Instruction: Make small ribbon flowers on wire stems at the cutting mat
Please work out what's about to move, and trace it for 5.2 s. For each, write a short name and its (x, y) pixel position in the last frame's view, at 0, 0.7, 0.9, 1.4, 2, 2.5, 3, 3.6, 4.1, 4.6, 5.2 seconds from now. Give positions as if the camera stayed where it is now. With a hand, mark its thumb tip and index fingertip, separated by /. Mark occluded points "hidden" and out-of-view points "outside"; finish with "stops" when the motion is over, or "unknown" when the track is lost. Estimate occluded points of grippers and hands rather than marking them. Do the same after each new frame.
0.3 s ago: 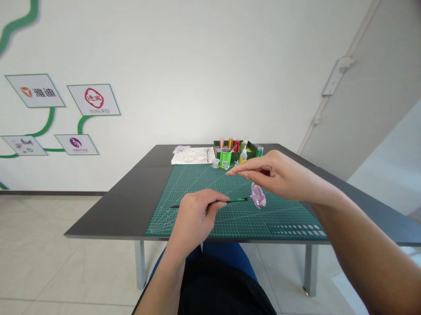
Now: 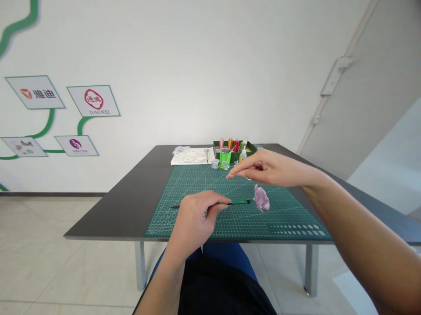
lilac ribbon flower on green-wrapped stem: (237, 202) (232, 194) (230, 193) (230, 194) (228, 191) (224, 190) (225, 192) (230, 198) (231, 202) (234, 202) (236, 204)
left hand: (225, 202)/(234, 205) (219, 197)/(225, 199) (219, 197)/(226, 192) (219, 198)/(228, 196) (216, 196)/(224, 194) (213, 196)/(221, 194) (213, 196)/(222, 195) (218, 200)/(225, 201) (222, 203)/(231, 203) stops
right hand: (238, 177)/(228, 182) (233, 202)/(227, 209) (235, 207)/(227, 213) (234, 206)/(225, 211) (229, 217)/(222, 195) (229, 218)/(218, 209) (235, 234)/(221, 230) (240, 225)/(222, 222) (240, 200)/(221, 200) (240, 191)/(227, 196) (240, 187)/(230, 192)

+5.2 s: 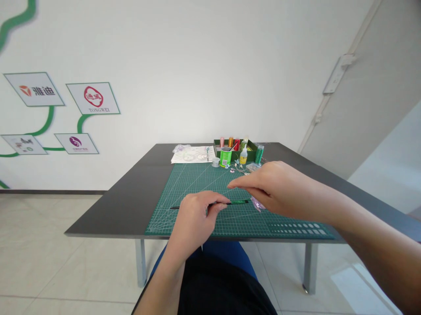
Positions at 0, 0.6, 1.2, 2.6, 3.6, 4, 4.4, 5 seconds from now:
lilac ribbon flower on green-wrapped stem: (237, 202) (241, 207) (238, 205) (228, 188) (226, 185) (225, 186) (226, 189) (228, 196)
left hand: (223, 203)/(233, 205) (226, 206)/(236, 210) (225, 205)/(233, 208) (217, 193)/(225, 190) (216, 191)/(222, 187) (215, 191)/(222, 187) (216, 193)/(223, 191) (218, 198)/(228, 196)
right hand: (240, 186)/(231, 191) (236, 185)/(230, 198) (235, 197)/(230, 204) (240, 206)/(235, 192) (233, 213)/(222, 211) (234, 220)/(223, 218) (235, 217)/(222, 215) (234, 187)/(225, 195)

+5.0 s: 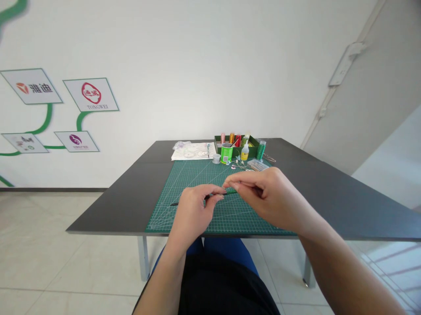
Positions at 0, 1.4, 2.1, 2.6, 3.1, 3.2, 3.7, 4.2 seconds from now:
lilac ribbon flower on green-wrapped stem: (229, 193) (237, 203) (240, 203) (231, 194) (232, 190) (231, 189) (226, 167) (222, 163)
left hand: (219, 195)/(229, 193) (224, 200)/(232, 204) (226, 201)/(234, 206) (217, 196)/(227, 191) (220, 194)/(229, 191) (219, 193)/(228, 190) (219, 172)/(223, 168) (217, 169)/(220, 166)
right hand: (236, 184)/(226, 192) (232, 178)/(233, 185) (232, 186)/(231, 192) (225, 210)/(224, 219) (230, 216)/(225, 225) (231, 217)/(226, 224) (226, 180)/(221, 172) (219, 174)/(216, 171)

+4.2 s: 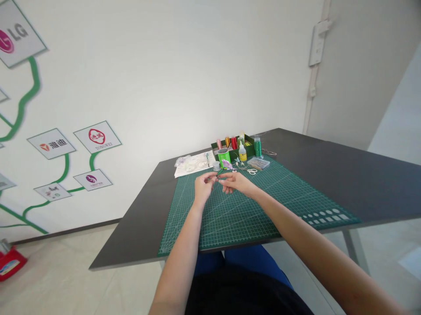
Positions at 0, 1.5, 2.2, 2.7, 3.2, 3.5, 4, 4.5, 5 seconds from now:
right hand: (217, 183)/(216, 180) (222, 188)/(218, 187) (223, 189)/(218, 187) stops

